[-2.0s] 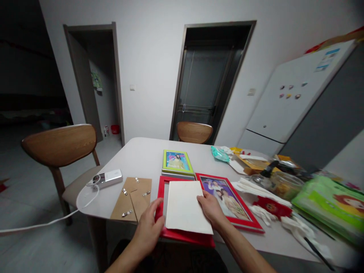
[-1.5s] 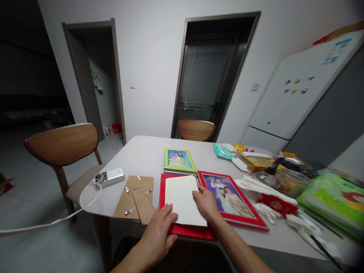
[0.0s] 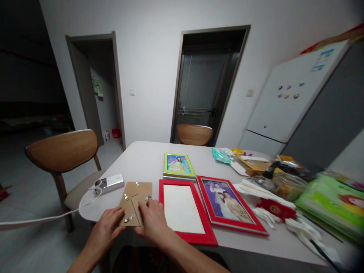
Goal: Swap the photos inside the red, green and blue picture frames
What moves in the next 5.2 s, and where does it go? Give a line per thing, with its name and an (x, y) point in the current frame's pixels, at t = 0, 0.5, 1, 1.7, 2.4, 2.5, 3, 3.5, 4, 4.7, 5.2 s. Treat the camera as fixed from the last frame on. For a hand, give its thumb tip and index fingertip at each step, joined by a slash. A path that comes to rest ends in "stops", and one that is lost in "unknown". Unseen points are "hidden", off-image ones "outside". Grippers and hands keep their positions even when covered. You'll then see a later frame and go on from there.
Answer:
red picture frame: (184, 209) (184, 209) (184, 209) (181, 209) (178, 208) (178, 208) (178, 207) (178, 210) (183, 213) (216, 191) (229, 199)
couple photo with white backing sheet: (183, 208) (183, 208) hidden hidden hidden hidden hidden hidden hidden (215, 190) (229, 198)
brown backing board of red frame: (136, 202) (159, 200) (179, 206) (180, 207) (179, 205) (179, 205) (178, 207) (178, 207) (183, 213) hidden hidden
left hand: (124, 223)/(125, 211) (151, 222)/(151, 207) (171, 228)/(175, 224) (178, 244)/(174, 229) (178, 244)/(173, 231) (177, 243)/(173, 230) (177, 245)/(175, 224) (177, 250)/(174, 233) (179, 253)/(180, 232) (208, 196)/(192, 177) (211, 212)/(204, 194)
right hand: (136, 232)/(139, 206) (177, 224)/(169, 197) (194, 229)/(187, 213) (192, 204)/(192, 208) (183, 236)/(178, 233) (182, 231)/(176, 227) (166, 199)/(166, 203) (174, 187)/(175, 190) (183, 183)/(182, 184) (223, 191)/(216, 189) (238, 193)/(237, 195)

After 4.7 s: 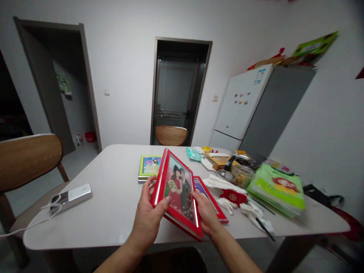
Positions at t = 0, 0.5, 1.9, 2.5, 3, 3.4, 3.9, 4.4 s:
red picture frame: (179, 193) (197, 196) (196, 200) stops
couple photo with white backing sheet: (180, 191) (197, 195) (196, 199) stops
green picture frame: (151, 166) (151, 166) (146, 192) (144, 215) stops
brown backing board of green frame: hidden hidden (128, 196) (143, 214) (143, 214) (143, 214) (141, 215) (141, 215)
left hand: (171, 199)/(159, 181) (181, 212)/(176, 194) (146, 219)/(147, 198) (145, 262)/(153, 227) (128, 228)/(129, 211) (119, 227)/(124, 208) stops
right hand: (190, 190)/(185, 188) (205, 188)/(205, 191) (154, 192)/(152, 181) (165, 212)/(162, 195) (160, 210)/(157, 206) (158, 203)/(158, 204) (130, 216)/(131, 216) (136, 203)/(136, 203)

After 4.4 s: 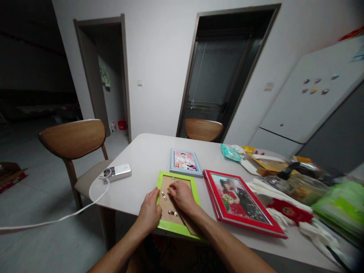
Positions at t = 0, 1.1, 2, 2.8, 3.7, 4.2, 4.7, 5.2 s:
green picture frame: (179, 202) (179, 202) (181, 204) (183, 203) (194, 199) (189, 202) (189, 204) (187, 201)
brown backing board of green frame: (176, 201) (177, 200) (147, 187) (148, 192) (141, 191) stops
photo of woman in gown with cream card: (181, 199) (181, 199) (181, 199) (181, 199) (190, 194) (159, 187) (162, 195) (165, 195)
left hand: (156, 206)/(160, 190) (157, 206)/(160, 190) (139, 186)/(142, 183) (133, 188)/(133, 180) (195, 220)/(191, 194) (149, 195)/(150, 179) (149, 204)/(146, 190) (155, 199)/(151, 188)
right hand: (170, 187)/(170, 188) (187, 207)/(187, 198) (186, 204)/(184, 193) (202, 206)/(200, 192) (208, 198)/(204, 181) (207, 205)/(206, 191) (201, 206)/(199, 198) (181, 200)/(179, 190)

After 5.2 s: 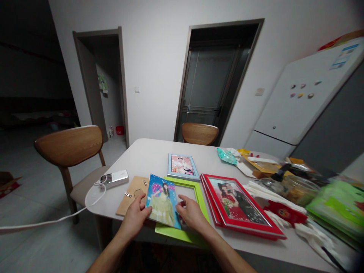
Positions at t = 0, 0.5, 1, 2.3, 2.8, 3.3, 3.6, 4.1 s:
brown backing board of green frame: (134, 194) (134, 194) (134, 194) (134, 194) (134, 194) (134, 194) (142, 199) (144, 191)
photo of woman in gown with cream card: (163, 201) (182, 197) (196, 207) (186, 203) (183, 203) (182, 203) (182, 200) (185, 203)
left hand: (152, 206)/(149, 194) (166, 210)/(167, 201) (180, 224)/(180, 213) (172, 229)/(177, 218) (173, 224)/(177, 220) (173, 227)/(176, 220) (134, 227)/(137, 202) (139, 214)/(139, 197)
right hand: (178, 206)/(177, 195) (187, 201)/(178, 199) (214, 186)/(200, 179) (196, 191)/(193, 184) (191, 191)/(191, 184) (188, 194)/(189, 187) (166, 202)/(165, 192) (154, 213)/(151, 197)

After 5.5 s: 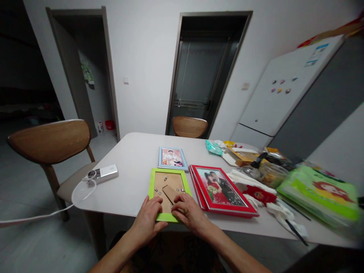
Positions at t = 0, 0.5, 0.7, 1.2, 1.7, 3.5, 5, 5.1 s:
green picture frame: (170, 193) (171, 193) (171, 193) (171, 194) (170, 196) hidden (221, 183) (219, 182)
right hand: (173, 211)/(171, 212) (168, 209)/(166, 212) (170, 213)/(168, 216) (184, 190)/(182, 194) (164, 192)/(161, 192) (169, 172)/(171, 171) (235, 186)/(233, 178) (234, 185)/(233, 177)

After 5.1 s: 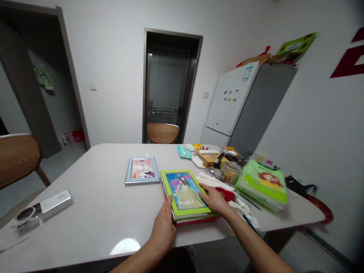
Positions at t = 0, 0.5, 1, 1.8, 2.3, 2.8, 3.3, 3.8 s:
red picture frame: (192, 219) (182, 204) (178, 197) (140, 179) (135, 183) stops
red picture frame with purple photo: (193, 221) (182, 207) (177, 201) (141, 182) (135, 187) stops
green picture frame: (185, 192) (182, 180) (179, 178) (143, 164) (138, 166) stops
photo of woman in gown with cream card: (185, 190) (182, 179) (179, 177) (143, 164) (138, 166) stops
blue picture frame: (142, 170) (142, 170) (135, 193) (97, 208) (107, 226) (147, 229) (150, 222) (149, 221)
left hand: (173, 223)/(172, 197) (151, 193)/(153, 176) (129, 223)/(130, 207) (76, 254)/(81, 232) (70, 255)/(74, 233) (134, 272)/(138, 264) (125, 236)/(127, 216) (125, 234)/(124, 211)
right hand: (200, 192)/(200, 183) (192, 187)/(195, 180) (188, 200)/(191, 182) (151, 181)/(153, 168) (135, 209)/(141, 198) (164, 208)/(162, 196) (164, 213)/(160, 202) (149, 214)/(147, 210)

